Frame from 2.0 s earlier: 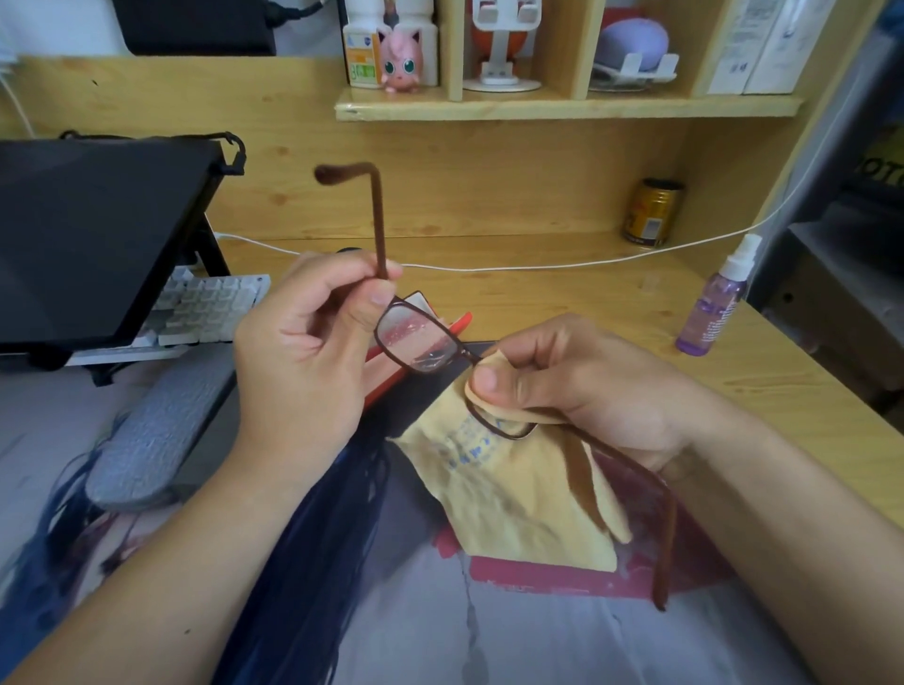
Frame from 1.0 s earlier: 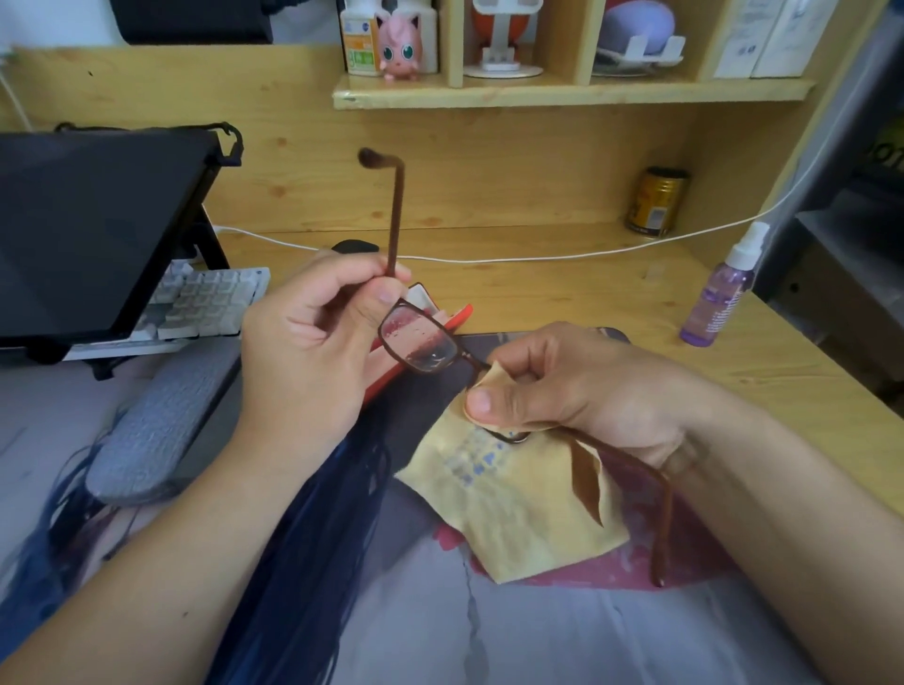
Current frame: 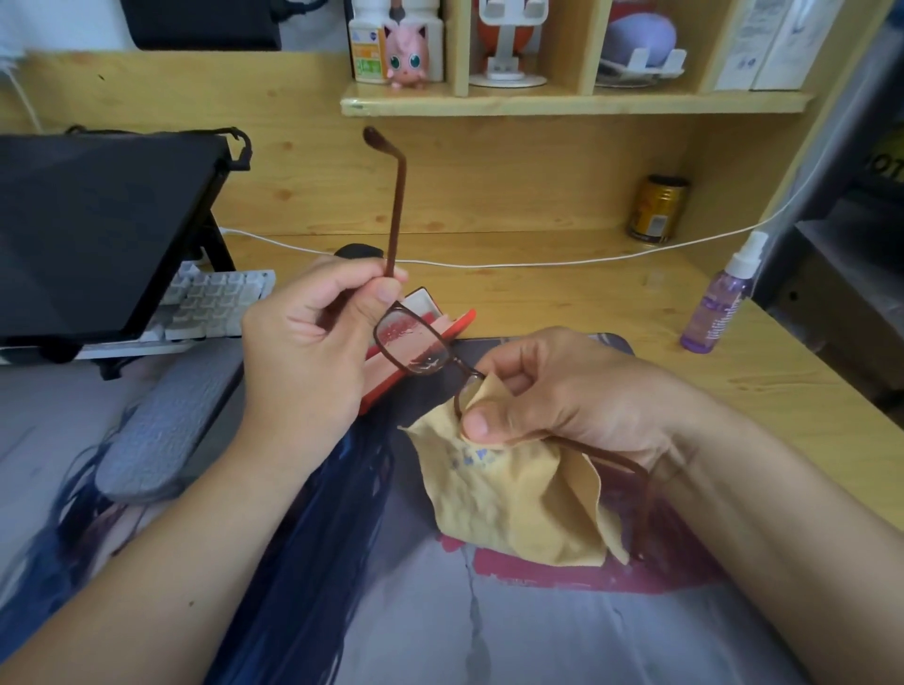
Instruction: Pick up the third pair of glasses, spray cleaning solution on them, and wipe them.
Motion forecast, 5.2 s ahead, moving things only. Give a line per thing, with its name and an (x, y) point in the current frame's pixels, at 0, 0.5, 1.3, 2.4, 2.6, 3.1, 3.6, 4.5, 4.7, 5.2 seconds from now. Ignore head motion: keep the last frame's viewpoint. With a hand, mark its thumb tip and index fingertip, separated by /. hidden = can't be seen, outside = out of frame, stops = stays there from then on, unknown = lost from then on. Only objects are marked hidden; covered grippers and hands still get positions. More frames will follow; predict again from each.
dark brown-framed glasses: (463, 366) (448, 342) (460, 341) (444, 334) (454, 350) (470, 359) (495, 389) (507, 399) (494, 393) (485, 452)
yellow cleaning cloth: (511, 483) (516, 447) (512, 448) (537, 396) (547, 352) (542, 362) (484, 368) (501, 356) (476, 392) (479, 450)
left hand: (387, 280)/(399, 270) (368, 265)/(374, 257) (373, 265)/(383, 263) (357, 261)/(369, 259) (375, 275)/(387, 265) (390, 283)/(401, 263) (420, 293)/(436, 293) (438, 303)/(452, 295) (428, 302)/(442, 295) (467, 327)/(481, 329)
right hand: (468, 443)/(465, 422) (485, 390)/(466, 360) (491, 385)/(458, 341) (538, 306)/(526, 300) (570, 274)/(559, 271) (556, 287)/(544, 288) (481, 321)/(450, 305) (508, 284)/(500, 324) (524, 393)/(463, 381) (470, 460)/(454, 413)

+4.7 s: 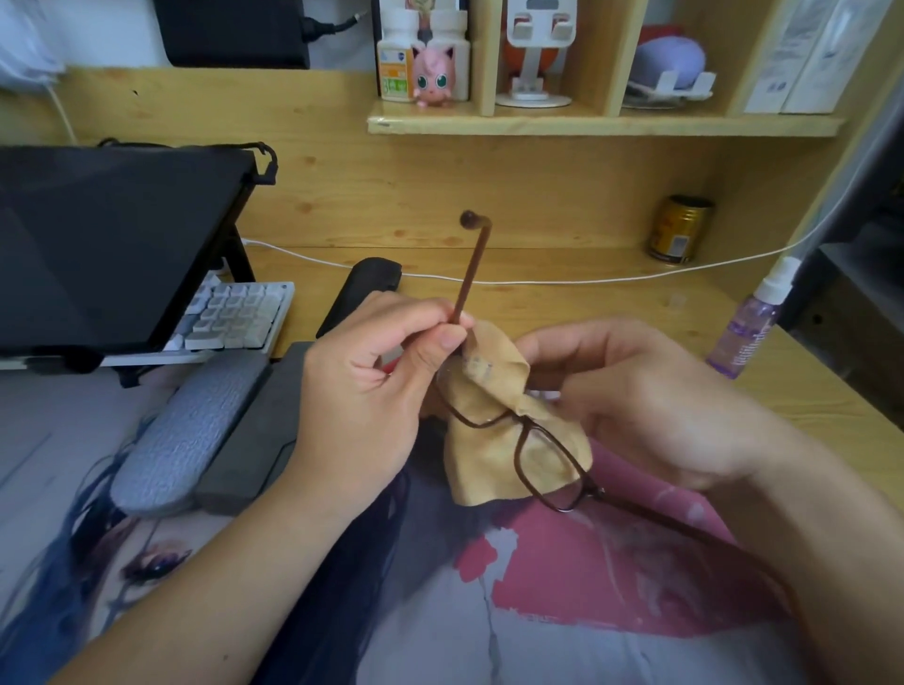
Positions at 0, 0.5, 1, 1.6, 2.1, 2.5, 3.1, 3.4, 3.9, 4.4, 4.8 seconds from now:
dark brown-framed glasses: (520, 418) (510, 481) (508, 488) (503, 444) (515, 469) (506, 435) (515, 469) (518, 465) (495, 490) (515, 389) (512, 417)
yellow cleaning cloth: (501, 417) (503, 477) (499, 488) (496, 461) (503, 450) (502, 435) (505, 454) (499, 437) (496, 487) (544, 398) (608, 370)
left hand: (453, 322)/(469, 316) (494, 350)/(509, 353) (501, 362)/(518, 358) (469, 324)/(483, 326) (513, 360)/(526, 359) (467, 325)/(480, 324) (506, 356)/(525, 360) (485, 341)/(500, 346) (493, 353)/(502, 364) (441, 301)/(458, 299) (445, 313)/(459, 320)
right hand: (551, 419)/(488, 405) (494, 488)/(478, 438) (482, 484)/(484, 460) (483, 425)/(456, 414) (480, 437)/(468, 372) (492, 422)/(475, 361) (476, 430)/(469, 371) (474, 401)/(477, 350) (479, 484)/(443, 396) (530, 349)/(535, 327) (599, 279)/(628, 294)

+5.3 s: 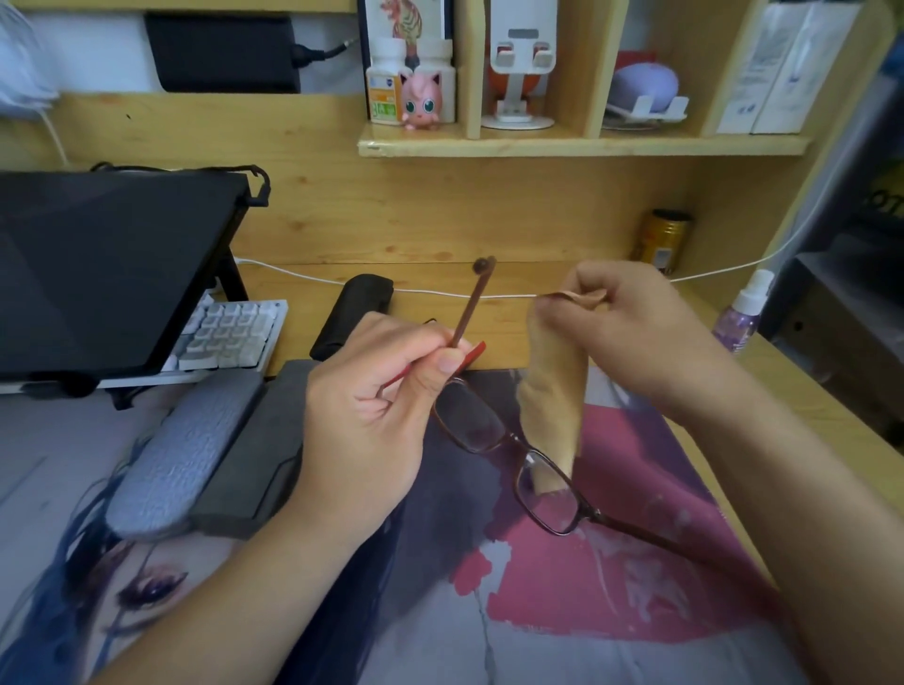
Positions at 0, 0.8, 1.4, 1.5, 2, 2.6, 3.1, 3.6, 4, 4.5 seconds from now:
dark brown-framed glasses: (518, 442) (500, 436) (498, 489) (491, 498) (512, 452) (460, 432) (458, 407) (431, 362) (425, 352) (472, 340)
yellow cleaning cloth: (554, 395) (464, 430) (480, 481) (475, 478) (492, 417) (494, 516) (490, 470) (591, 391) hidden hidden
left hand: (454, 345)/(468, 341) (431, 333)/(447, 337) (478, 364)/(485, 384) (482, 363)/(487, 388) (467, 348)/(478, 356) (410, 328)/(420, 333) (394, 320)/(406, 312) (337, 302)/(353, 303) (328, 301)/(350, 306) (377, 308)/(388, 293)
right hand: (537, 299)/(559, 324) (521, 410)/(444, 386) (495, 490)/(452, 456) (466, 499)/(457, 465) (468, 406)/(454, 377) (493, 544)/(470, 512) (470, 428)/(467, 429) (599, 359)/(617, 372) (538, 326)/(528, 322) (554, 327)/(543, 315)

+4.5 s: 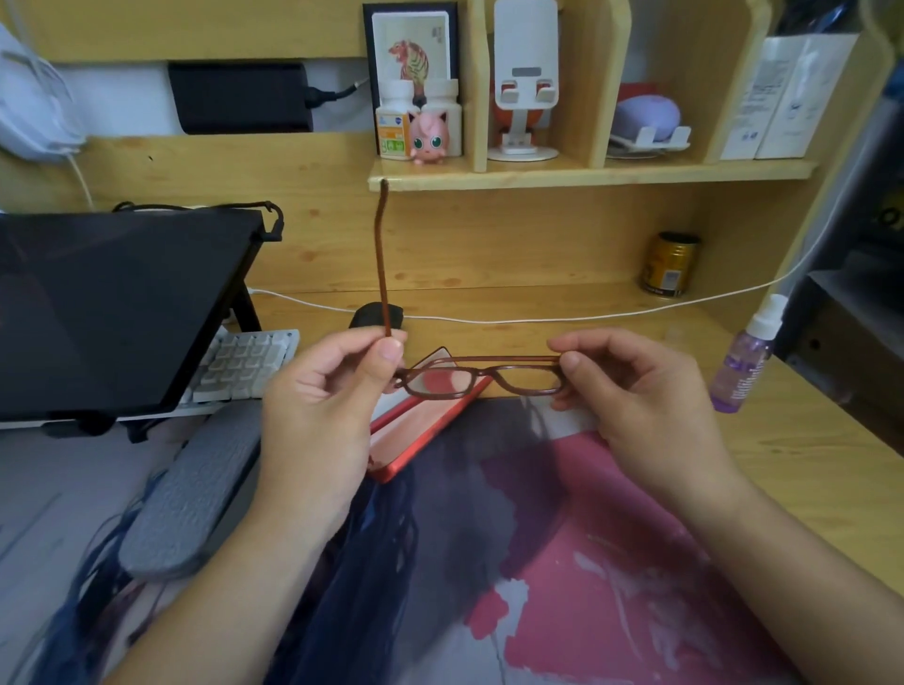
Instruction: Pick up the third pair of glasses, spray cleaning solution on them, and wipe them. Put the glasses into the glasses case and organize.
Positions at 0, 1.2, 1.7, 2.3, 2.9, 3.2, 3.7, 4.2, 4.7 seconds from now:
dark brown-framed glasses: (483, 371) (493, 449) (510, 421) (534, 438) (516, 463) (527, 464) (509, 448) hidden hidden
red glasses case: (421, 412) (421, 412) (421, 412) (524, 447) (514, 449) (534, 447) (513, 434) (504, 444) (457, 502)
left hand: (389, 342)/(400, 327) (435, 430)/(475, 427) (402, 360)/(380, 344) (498, 484)/(502, 348) (504, 498)/(470, 343) (501, 496)/(476, 345) (474, 478)/(465, 348) (454, 454)/(474, 419) (301, 439)/(307, 400)
right hand: (565, 356)/(554, 345) (507, 440)/(493, 442) (527, 414)/(519, 429) (548, 417)/(542, 431) (540, 453)/(540, 471) (588, 352)/(558, 341) (541, 472)/(523, 371) (520, 461)/(506, 403) (444, 495)/(443, 419)

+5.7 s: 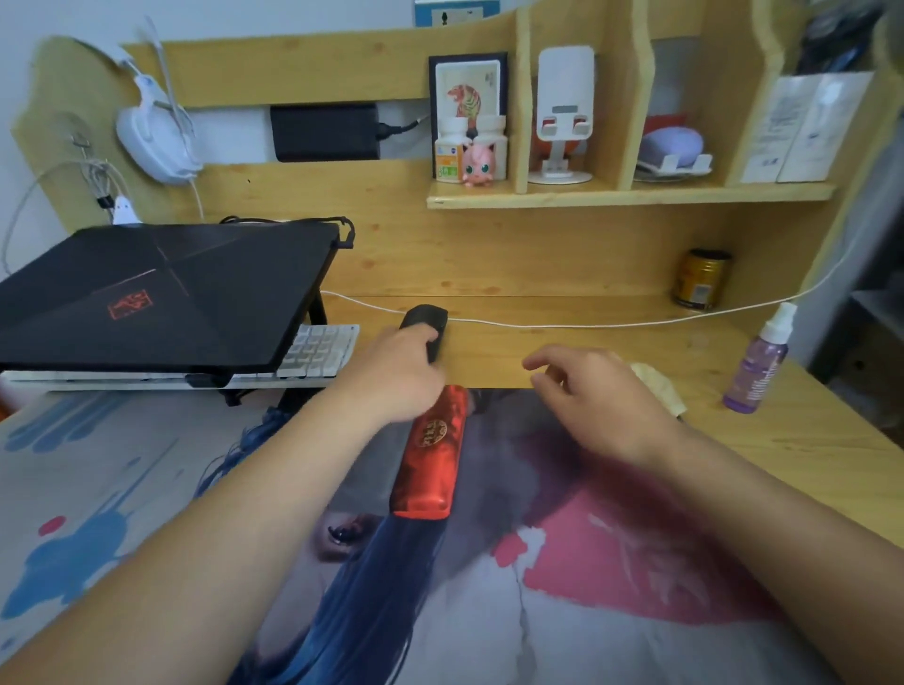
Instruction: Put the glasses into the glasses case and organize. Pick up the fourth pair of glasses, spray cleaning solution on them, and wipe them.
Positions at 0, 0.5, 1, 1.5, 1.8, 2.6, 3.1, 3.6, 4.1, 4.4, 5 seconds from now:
red glasses case: (432, 452) (432, 452) (432, 452) (432, 452) (432, 452) (492, 360) (480, 335) (479, 328) stops
black flap glasses case: (424, 331) (514, 320) (554, 385) (545, 404) (557, 425) (583, 399) (537, 431) (521, 436) (513, 436) (508, 436) (487, 414)
blue-grey oval glasses case: (297, 428) (297, 428) (297, 428) (297, 428) (297, 428) (402, 354) (389, 346) (402, 336) stops
dark grey rectangular glasses case: (372, 411) (372, 411) (372, 411) (372, 411) (372, 411) (459, 338) (454, 319) (446, 321) stops
translucent grey-brown glasses: hidden hidden hidden (557, 404) (572, 423) (595, 396) (553, 430) (527, 433) (533, 438) (559, 385) (558, 431)
left hand: (436, 360)/(432, 327) (533, 332)/(509, 320) (563, 393)/(535, 353) (505, 404)/(534, 378) (501, 359)/(485, 311) (502, 354)/(462, 344) (458, 311)/(452, 303) (482, 395)/(497, 386) (476, 405)/(495, 361) (458, 412)/(486, 363) (504, 350)/(517, 342)
right hand: (539, 373)/(525, 364) (627, 349)/(606, 344) (587, 385)/(569, 381) (573, 383)/(579, 386) (592, 397)/(582, 369) (616, 376)/(598, 360) (567, 403)/(551, 389) (527, 400)/(553, 421) (517, 410)/(544, 432) (562, 354)/(571, 390) (548, 405)/(569, 440)

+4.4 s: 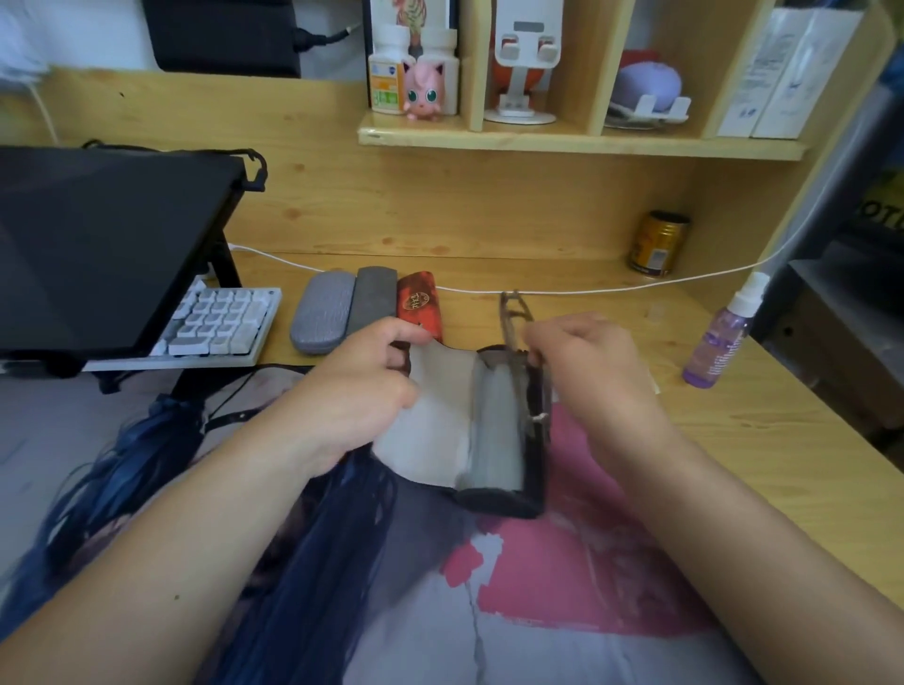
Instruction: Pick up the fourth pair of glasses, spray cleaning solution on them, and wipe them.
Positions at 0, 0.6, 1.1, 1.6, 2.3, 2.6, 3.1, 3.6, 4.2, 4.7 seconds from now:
black flap glasses case: (463, 427) (439, 414) stops
translucent grey-brown glasses: (523, 364) (524, 424) (504, 370) (489, 350) (458, 337) (490, 364) (520, 351) (491, 360) (455, 330) (448, 310)
purple spray bottle: (722, 336) (722, 336) (722, 336) (722, 336) (722, 336) (722, 336) (722, 336) (696, 334) (648, 330) (533, 405)
left hand: (404, 396)/(438, 337) (461, 327)/(475, 316) (444, 354)/(457, 358) (421, 310)/(435, 307) (400, 270)/(404, 245) (520, 355)/(511, 304) (509, 346)/(508, 323) (436, 318)/(440, 313) (385, 292)/(396, 291) (369, 279)/(382, 271)
right hand: (527, 328)/(535, 369) (513, 395)/(536, 434) (533, 352)/(529, 319) (549, 353)/(558, 327) (510, 352)/(535, 346) (507, 351)/(518, 364) (511, 338)/(527, 355) (701, 268)/(733, 235) (675, 249)/(648, 249) (526, 353)/(527, 356)

